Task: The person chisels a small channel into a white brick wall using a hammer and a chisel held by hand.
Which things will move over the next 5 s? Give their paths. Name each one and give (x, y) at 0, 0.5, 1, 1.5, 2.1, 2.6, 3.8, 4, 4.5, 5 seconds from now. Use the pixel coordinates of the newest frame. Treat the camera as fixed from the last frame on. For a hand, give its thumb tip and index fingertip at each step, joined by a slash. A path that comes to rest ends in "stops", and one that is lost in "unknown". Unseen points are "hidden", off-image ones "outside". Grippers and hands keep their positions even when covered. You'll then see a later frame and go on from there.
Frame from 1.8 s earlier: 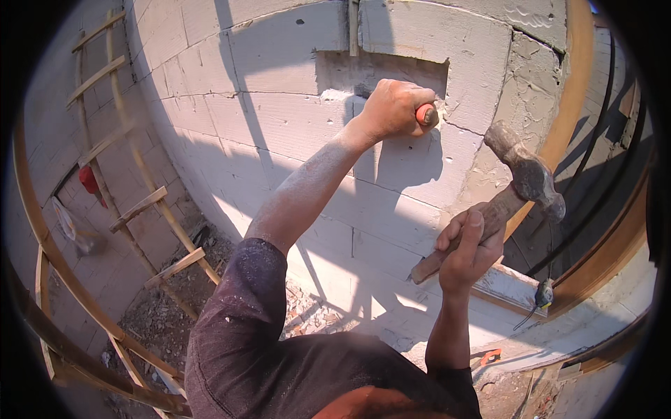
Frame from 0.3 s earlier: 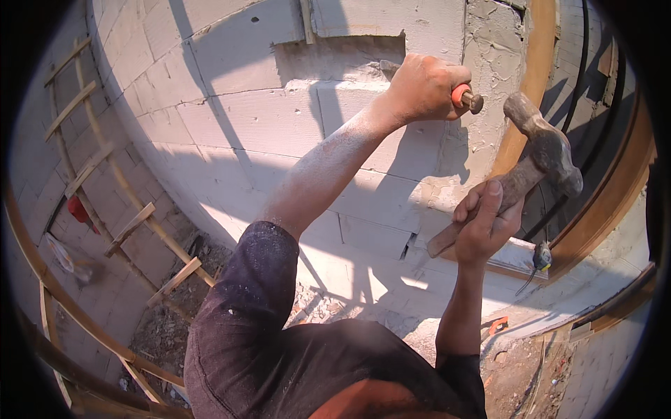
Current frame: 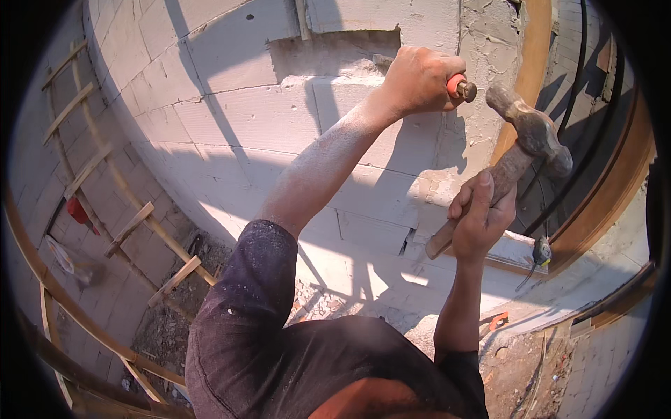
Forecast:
ball-peen hammer with wooden handle: (514, 162) (579, 227) (539, 199) (497, 155) (538, 200) (519, 168) hidden hidden hidden (389, 290)
chisel with orange-red grip: (440, 82) (437, 90) (437, 93) (426, 90) (434, 75) (439, 77) (305, 415) (309, 401) (286, 307) (266, 126)
left hand: (456, 91)/(449, 80) (455, 94)/(449, 90) (453, 102)/(446, 94) (447, 93)/(438, 87) (452, 79)/(445, 75) (452, 85)/(446, 74) (314, 403)/(310, 402) (313, 401)/(310, 402) (289, 306)/(286, 306) (255, 137)/(261, 118)
right hand: (502, 178)/(490, 181) (565, 228)/(553, 209) (511, 194)/(497, 195) (486, 169)/(475, 178) (517, 201)/(499, 197) (488, 161)/(475, 171) (407, 378)/(412, 376) (397, 377)/(402, 374) (384, 367)/(391, 364) (377, 294)/(381, 301)

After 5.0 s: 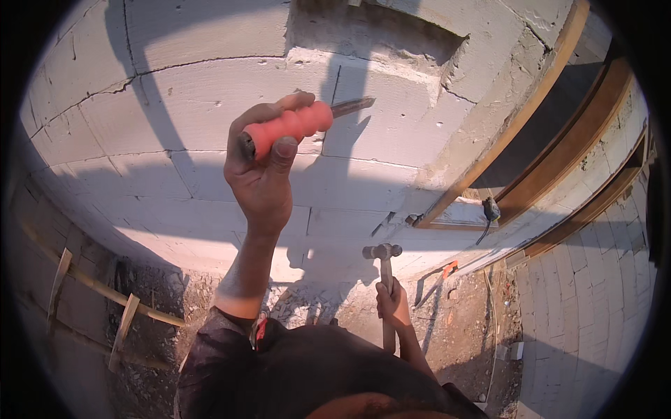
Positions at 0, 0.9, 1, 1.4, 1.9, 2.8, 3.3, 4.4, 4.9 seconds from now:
ball-peen hammer with wooden handle: (387, 275) (354, 235) (314, 203) (284, 112) (327, 94) (272, 160) (249, 139) (241, 152) (302, 112)
chisel with orange-red grip: (300, 123) (357, 50) (366, 51) (365, 48) (376, 48) (358, 55) (361, 67) (384, 67) (381, 63)
left hand: (289, 142)/(276, 108) (375, 60)/(366, 38) (382, 60)/(375, 42) (375, 54)/(368, 41) (390, 57)/(381, 43) (371, 66)/(355, 55) (372, 70)/(363, 57) (398, 73)/(387, 60) (394, 71)/(387, 60)
right hand: (378, 283)/(381, 287) (330, 249)/(357, 242) (301, 229)/(332, 216) (298, 170)/(321, 172) (329, 153)/(354, 158) (288, 203)/(305, 193) (284, 179)/(304, 177) (287, 165)/(309, 169) (344, 162)/(355, 160)

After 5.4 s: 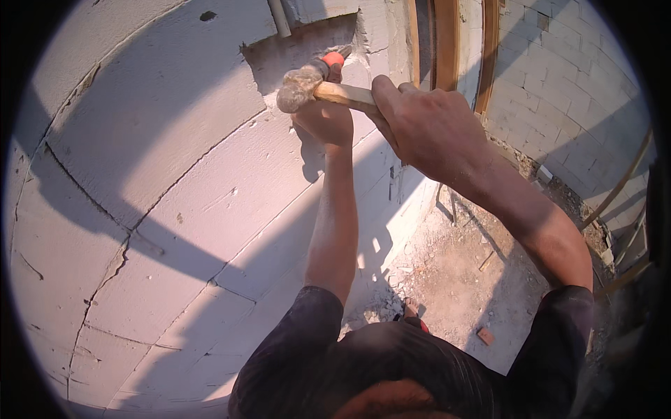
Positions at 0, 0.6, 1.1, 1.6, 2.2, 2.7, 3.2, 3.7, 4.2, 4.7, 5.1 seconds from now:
ball-peen hammer with wooden handle: (341, 94) (490, 166) (455, 166) (401, 210) (387, 120) (398, 201) (370, 112) (387, 136) (374, 129) (355, 216) (331, 164)
chisel with orange-red grip: (332, 62) (401, 71) (329, 73) (328, 78) (347, 64) (342, 73) (342, 58) (340, 59) (323, 62) (324, 55) (309, 49)
left hand: (343, 67)/(323, 66) (427, 75)/(418, 71) (348, 63)/(331, 53) (345, 69)/(328, 61) (363, 76)/(343, 63) (353, 67)/(335, 56) (356, 61)/(335, 51) (357, 54)/(338, 49) (335, 54)/(325, 55) (340, 43)/(324, 42) (341, 38)/(328, 39)
right hand: (381, 125)/(398, 112) (473, 189)/(477, 182) (459, 189)/(462, 175) (415, 219)/(428, 197) (413, 153)/(424, 135) (415, 170)/(422, 150) (404, 129)/(414, 121) (407, 133)/(413, 114) (400, 137)/(412, 122) (388, 169)/(398, 155) (381, 128)/(394, 115)

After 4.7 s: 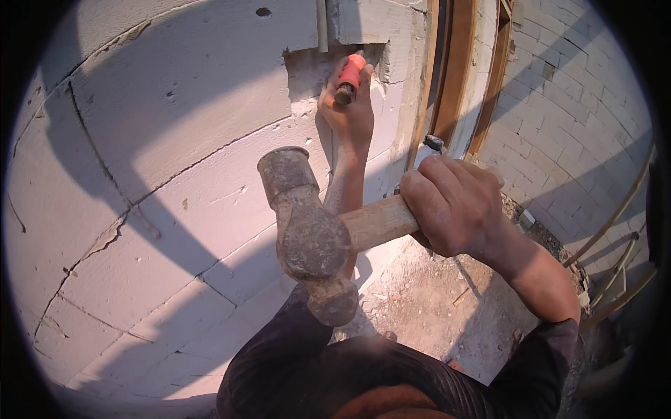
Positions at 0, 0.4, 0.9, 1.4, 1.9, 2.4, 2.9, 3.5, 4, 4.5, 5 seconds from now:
ball-peen hammer with wooden handle: (367, 225) (349, 175) (342, 102) (334, 190) (313, 201) (331, 145) (337, 111) (378, 114) (498, 194) (495, 146) (448, 100)
chisel with orange-red grip: (351, 73) (337, 65) (337, 60) (340, 65) (339, 57) (341, 56) (337, 56) (348, 60) (410, 102) (394, 79) (393, 71)
left hand: (368, 66)/(353, 62) (369, 61)/(356, 60) (359, 57)/(347, 58) (362, 61)/(354, 60) (365, 49)/(358, 53) (367, 50)/(359, 52) (364, 49)/(350, 52) (377, 63)/(366, 60) (422, 114)/(433, 105) (400, 89)/(410, 73) (398, 78)/(406, 63)
right hand: (402, 186)/(414, 175) (400, 149)/(413, 139) (388, 125)/(392, 110) (395, 189)/(397, 179) (388, 181)/(399, 174) (384, 140)/(403, 126) (383, 124)/(399, 106) (412, 141)/(424, 133) (488, 205)/(486, 205) (489, 152)/(487, 162) (459, 106)/(443, 112)

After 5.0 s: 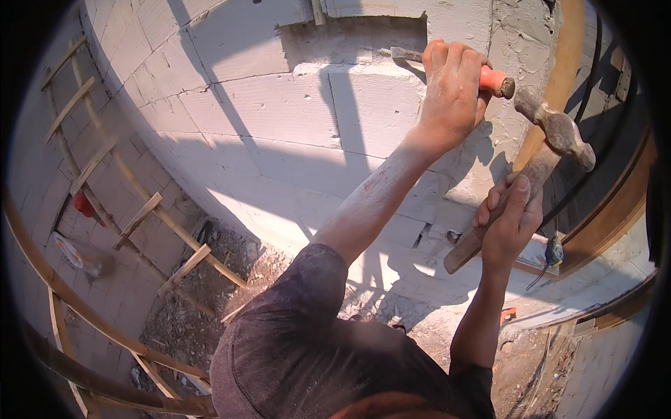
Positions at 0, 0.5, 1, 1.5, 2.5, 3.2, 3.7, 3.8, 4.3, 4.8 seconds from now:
ball-peen hammer with wooden handle: (538, 170) (566, 192) (575, 194) (514, 120) (561, 193) (523, 139) (583, 201) (587, 199) (525, 144) (495, 128)
chisel with orange-red grip: (461, 71) (439, 77) (449, 51) (414, 39) (439, 72) (417, 61) (430, 74) (425, 70) (422, 73) (413, 67)
left hand: (480, 88)/(484, 66) (455, 81)/(462, 66) (456, 61)/(468, 48) (427, 55)/(438, 38) (452, 80)/(459, 64) (440, 70)/(441, 55) (439, 72)/(438, 65) (440, 71)/(440, 62) (434, 81)/(440, 67) (430, 80)/(437, 65)
right hand: (542, 192)/(522, 185) (556, 198)/(531, 197) (558, 200)/(536, 188) (509, 141)/(499, 154) (548, 201)/(525, 184) (510, 153)/(496, 161) (563, 207)/(546, 184) (572, 206)/(548, 184) (507, 161)/(496, 170) (493, 155)/(487, 161)

